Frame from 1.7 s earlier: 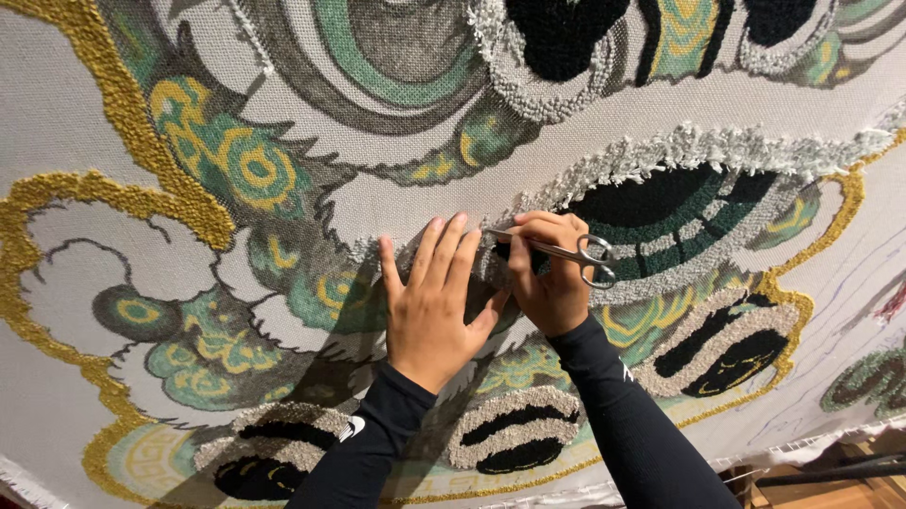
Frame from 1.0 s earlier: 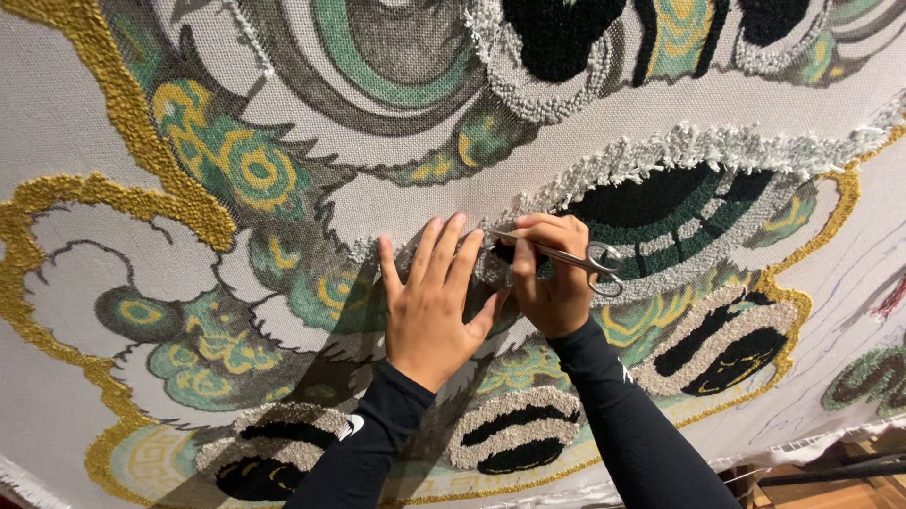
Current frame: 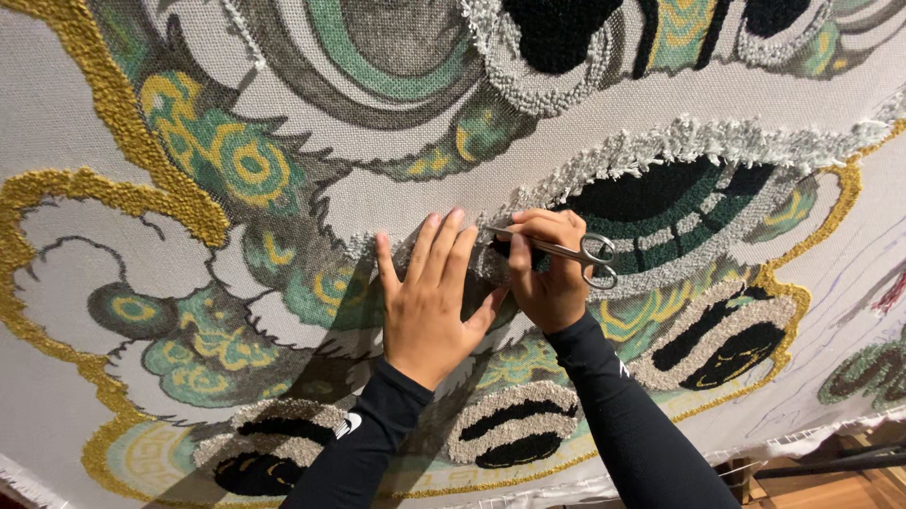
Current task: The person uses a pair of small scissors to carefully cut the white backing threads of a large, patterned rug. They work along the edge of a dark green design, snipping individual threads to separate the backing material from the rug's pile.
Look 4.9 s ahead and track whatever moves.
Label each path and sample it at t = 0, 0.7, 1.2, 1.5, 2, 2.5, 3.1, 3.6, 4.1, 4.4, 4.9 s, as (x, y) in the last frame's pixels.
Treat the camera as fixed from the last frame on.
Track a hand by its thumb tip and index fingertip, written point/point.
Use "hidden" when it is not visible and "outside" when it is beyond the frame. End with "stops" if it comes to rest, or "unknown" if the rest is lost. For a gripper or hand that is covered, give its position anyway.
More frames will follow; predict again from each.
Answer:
right hand: (518, 235)/(519, 230) (523, 242)/(515, 236) (516, 240)/(519, 231) (508, 239)/(507, 233) (516, 240)/(518, 234) (507, 240)/(502, 231) (500, 241)/(500, 232) (507, 245)/(503, 234) (506, 245)/(503, 235) (512, 239)/(516, 230) (517, 240)/(515, 233)

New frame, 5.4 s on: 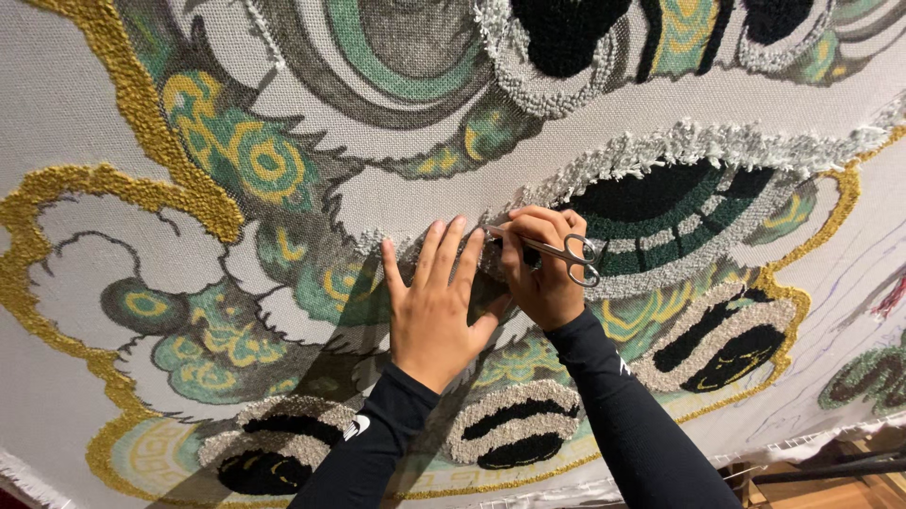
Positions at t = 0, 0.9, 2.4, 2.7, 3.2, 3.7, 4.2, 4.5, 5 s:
small silver scissors: (546, 249) (550, 248) (550, 245) (558, 249) (554, 253) (579, 260) (568, 261) (557, 258) (570, 256)
left hand: (496, 307)/(476, 232) (497, 307)/(475, 231) (507, 301)/(478, 230) (504, 304)/(483, 234) (507, 305)/(483, 235) (511, 307)/(488, 236) (504, 313)/(496, 248) (498, 293)/(483, 247) (477, 239)/(468, 197)
right hand: (510, 235)/(509, 227) (511, 234)/(510, 227) (514, 236)/(512, 227) (522, 236)/(521, 228) (518, 238)/(517, 230) (543, 247)/(539, 239) (528, 249)/(529, 242) (519, 244)/(518, 237) (533, 242)/(528, 235)

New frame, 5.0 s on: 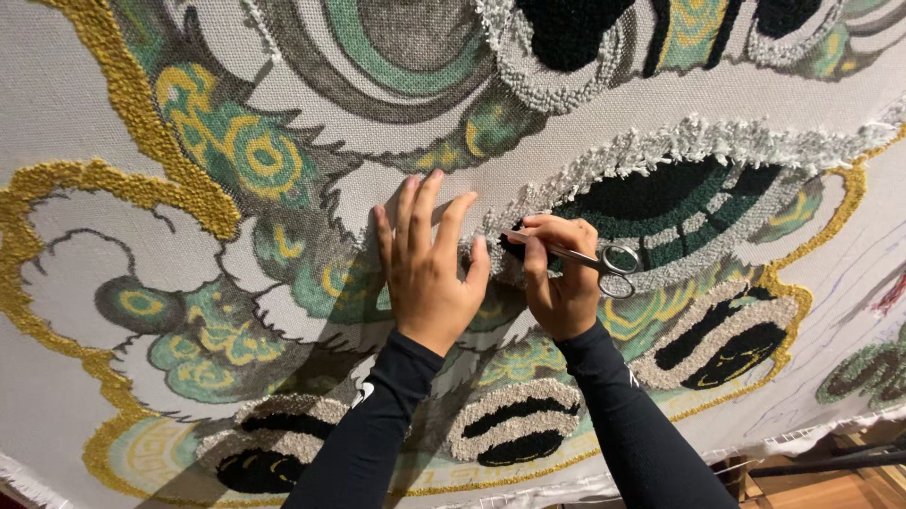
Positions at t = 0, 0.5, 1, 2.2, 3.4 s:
small silver scissors: (573, 256) (559, 253) (562, 254) (554, 253) (566, 255)
right hand: (536, 241)/(531, 234) (518, 238)/(514, 231) (522, 237)/(524, 229) (517, 234)/(515, 225) (530, 241)/(527, 233)

